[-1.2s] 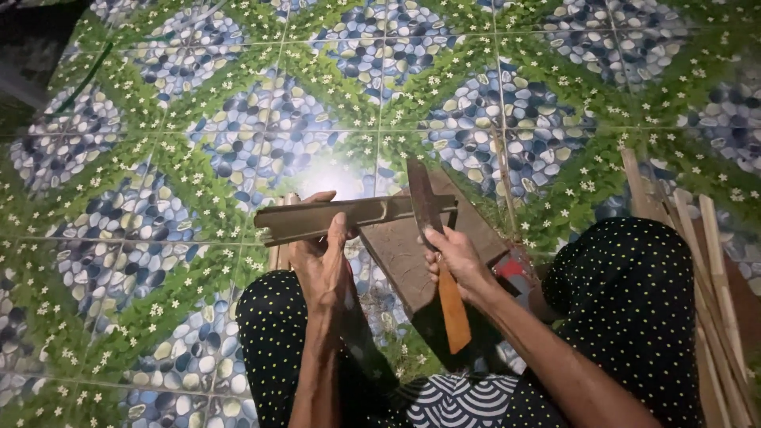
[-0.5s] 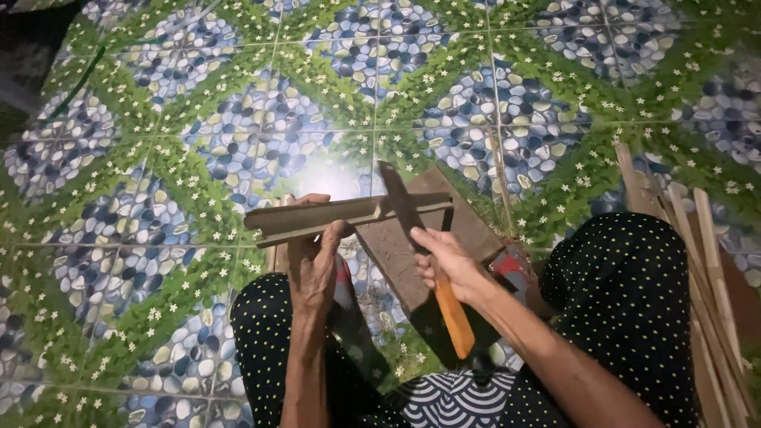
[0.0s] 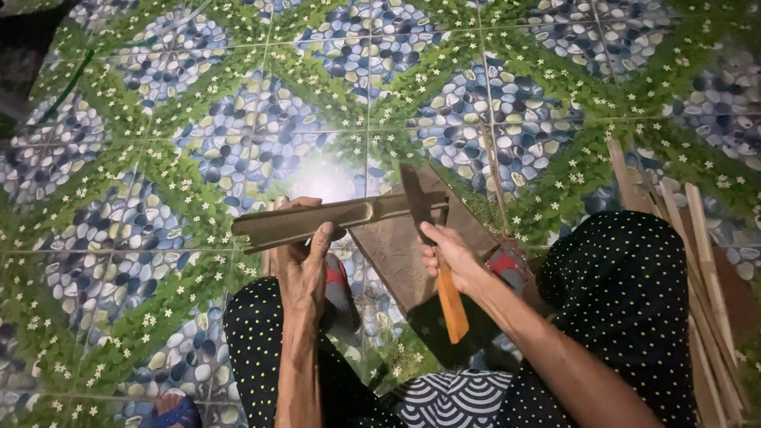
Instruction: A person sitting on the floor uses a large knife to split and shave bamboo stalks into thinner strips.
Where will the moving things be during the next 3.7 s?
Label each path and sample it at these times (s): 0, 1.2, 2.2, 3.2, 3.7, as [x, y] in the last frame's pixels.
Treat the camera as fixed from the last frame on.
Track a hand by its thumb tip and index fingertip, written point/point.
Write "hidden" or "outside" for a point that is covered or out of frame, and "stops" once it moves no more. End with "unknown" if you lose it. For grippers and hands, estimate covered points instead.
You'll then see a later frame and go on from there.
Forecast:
large knife with orange handle: [434, 252] [431, 255] [418, 255] [407, 257] [409, 254]
left hand: [324, 223]/[314, 206] [324, 220]/[309, 200] [336, 215]/[313, 203] stops
right hand: [421, 224]/[420, 239] [417, 230]/[415, 244] [409, 226]/[407, 248] [399, 226]/[399, 250] [398, 225]/[399, 249]

